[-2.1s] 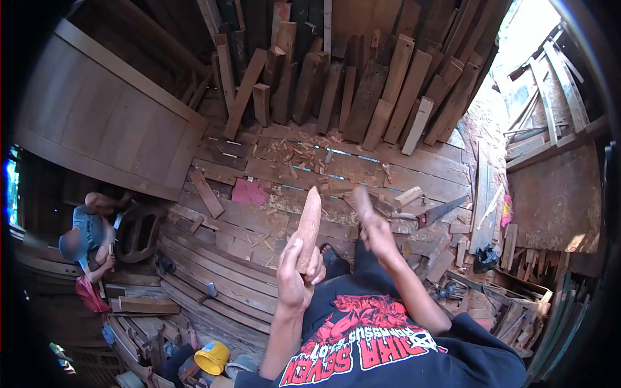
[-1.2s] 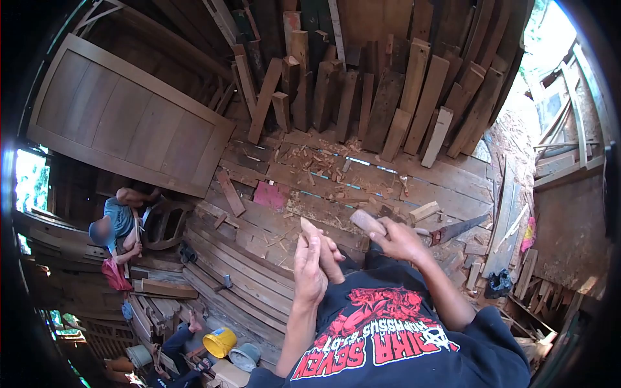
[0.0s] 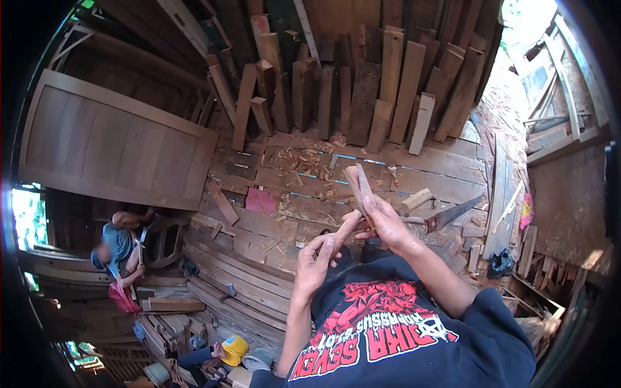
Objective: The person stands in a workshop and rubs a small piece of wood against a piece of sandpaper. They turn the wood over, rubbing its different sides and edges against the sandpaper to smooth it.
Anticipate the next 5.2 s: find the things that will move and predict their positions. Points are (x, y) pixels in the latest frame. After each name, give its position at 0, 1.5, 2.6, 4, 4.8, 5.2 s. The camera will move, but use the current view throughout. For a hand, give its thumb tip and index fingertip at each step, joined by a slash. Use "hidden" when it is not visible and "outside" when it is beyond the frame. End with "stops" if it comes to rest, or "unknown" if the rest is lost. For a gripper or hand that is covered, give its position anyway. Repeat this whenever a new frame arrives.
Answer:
pointed wooden stick: (342, 234) (299, 247) (309, 252) (286, 229) (295, 224) (284, 228)
sandpaper block: (361, 191) (339, 207) (298, 249) (284, 233) (300, 224) (295, 239)
left hand: (328, 237)/(339, 238) (265, 242)/(281, 243) (289, 235)/(299, 230) (270, 222)/(291, 209) (268, 214)/(286, 194) (265, 222)/(279, 201)
right hand: (368, 196)/(356, 200) (341, 217)/(341, 214) (310, 261)/(302, 239) (300, 249)/(288, 227) (317, 246)/(308, 221) (312, 255)/(301, 231)

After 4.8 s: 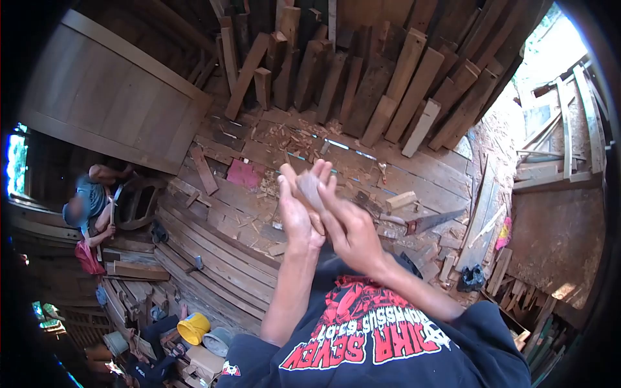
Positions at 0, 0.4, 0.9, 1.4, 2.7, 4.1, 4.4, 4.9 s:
pointed wooden stick: (300, 194) (286, 198) (281, 193) (282, 192) (266, 194) (252, 198) stops
sandpaper block: (312, 192) (303, 209) (301, 210) (303, 215) (293, 207) (277, 216) (276, 206) (279, 213)
left hand: (273, 178)/(295, 160) (267, 186)/(284, 168) (261, 184)/(271, 166) (262, 183)/(277, 163) (248, 185)/(264, 167) (242, 195)/(243, 173) (246, 194)/(247, 172) (240, 192)/(240, 171)
right hand: (326, 220)/(322, 191) (318, 229)/(312, 200) (312, 227)/(308, 196) (316, 231)/(312, 200) (306, 233)/(302, 196) (289, 237)/(281, 200) (291, 230)/(286, 192) (292, 238)/(283, 202)

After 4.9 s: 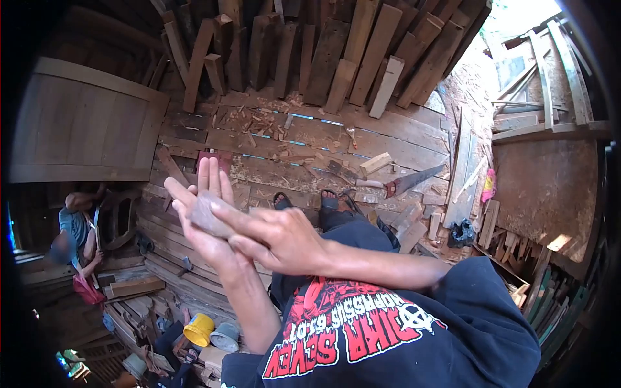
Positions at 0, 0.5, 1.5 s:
pointed wooden stick: (190, 201) (207, 196) (205, 195)
sandpaper block: (215, 215) (232, 217) (218, 203)
left hand: (173, 201)/(176, 175) (191, 194)/(202, 165) (192, 196)/(200, 170)
right hand: (235, 240)/(216, 202) (250, 236)/(235, 199) (243, 235)/(228, 198)

